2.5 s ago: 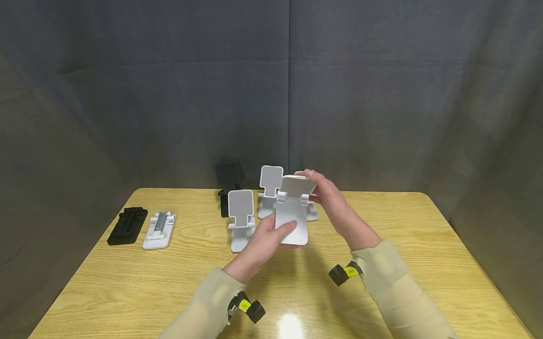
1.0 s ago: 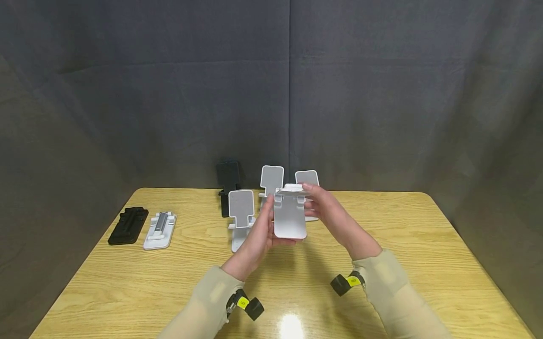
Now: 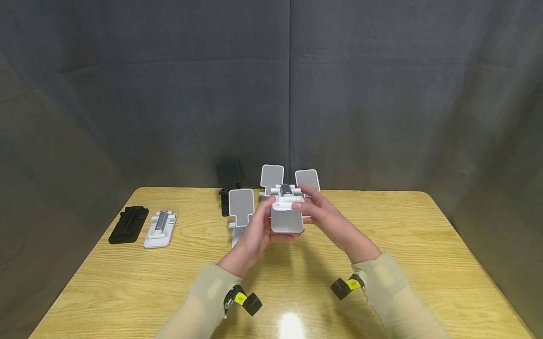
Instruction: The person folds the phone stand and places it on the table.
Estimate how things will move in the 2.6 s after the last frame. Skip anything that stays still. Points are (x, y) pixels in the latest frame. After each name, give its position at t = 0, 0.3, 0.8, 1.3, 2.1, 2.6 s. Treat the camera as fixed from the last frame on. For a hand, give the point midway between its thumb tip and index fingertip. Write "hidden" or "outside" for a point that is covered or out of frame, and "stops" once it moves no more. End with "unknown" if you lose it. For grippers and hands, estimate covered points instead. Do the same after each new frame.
white folding phone stand: (287, 208) (285, 208) (284, 208) (282, 208) (255, 196) (217, 191)
left hand: (283, 198) (282, 200) (281, 203) (280, 206) (257, 196) (221, 190)
right hand: (297, 194) (295, 197) (292, 201) (290, 204) (284, 208) (284, 204)

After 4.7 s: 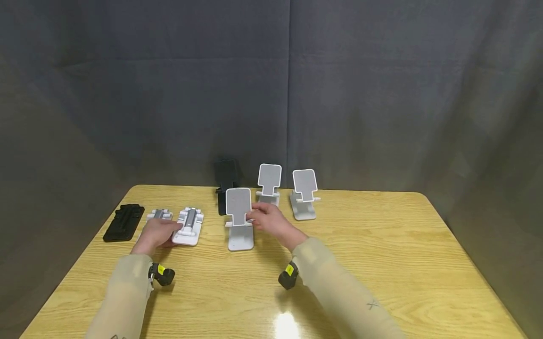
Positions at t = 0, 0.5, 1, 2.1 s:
white folding phone stand: (240, 219) (240, 220) (246, 218) (266, 203)
left hand: (185, 223) (187, 223) (187, 224) (198, 204)
right hand: (251, 209) (249, 210) (255, 208) (272, 192)

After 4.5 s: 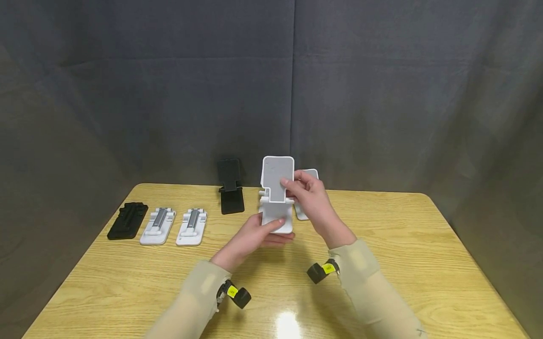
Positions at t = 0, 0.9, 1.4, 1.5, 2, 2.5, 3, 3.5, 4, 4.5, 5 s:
white folding phone stand: (277, 195) (283, 196) (287, 196) (287, 195) (288, 197) (290, 202) (290, 202) (290, 203) (290, 202) (287, 203) (284, 204)
left hand: (286, 216) (290, 214) (293, 213) (293, 213) (295, 215) (297, 221) (296, 220) (296, 221) (297, 221) (294, 219) (292, 214)
right hand: (283, 180) (288, 178) (284, 181) (284, 181) (285, 182) (288, 183) (292, 177) (302, 163) (300, 165) (296, 169) (293, 174)

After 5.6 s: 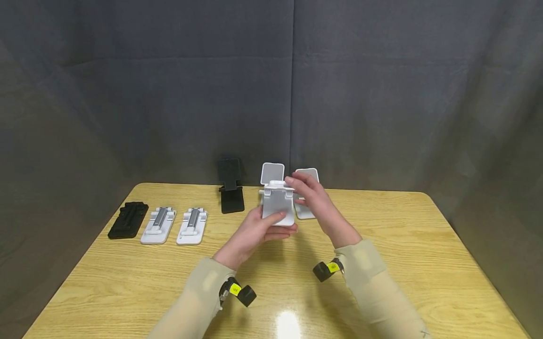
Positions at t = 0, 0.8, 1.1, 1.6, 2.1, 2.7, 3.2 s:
white folding phone stand: (278, 202) (277, 201) (276, 201) (275, 202) (274, 203) (273, 203) (260, 201)
left hand: (287, 206) (273, 192) (273, 191) (275, 197) (274, 200) (274, 201) (263, 200)
right hand: (290, 176) (287, 184) (286, 186) (282, 192) stops

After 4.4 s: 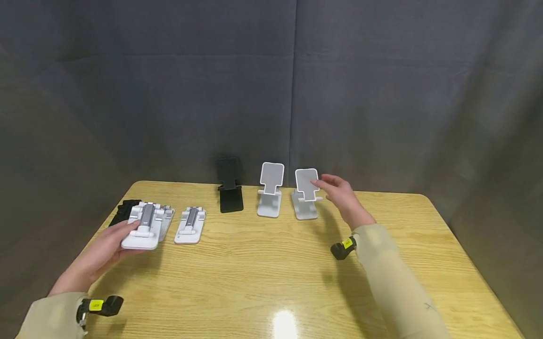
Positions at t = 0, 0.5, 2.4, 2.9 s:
white folding phone stand: (144, 226) (101, 246) (105, 265) (105, 265)
left hand: (150, 218) (109, 238) unknown
right hand: (317, 178) (316, 180) (306, 189) (304, 189)

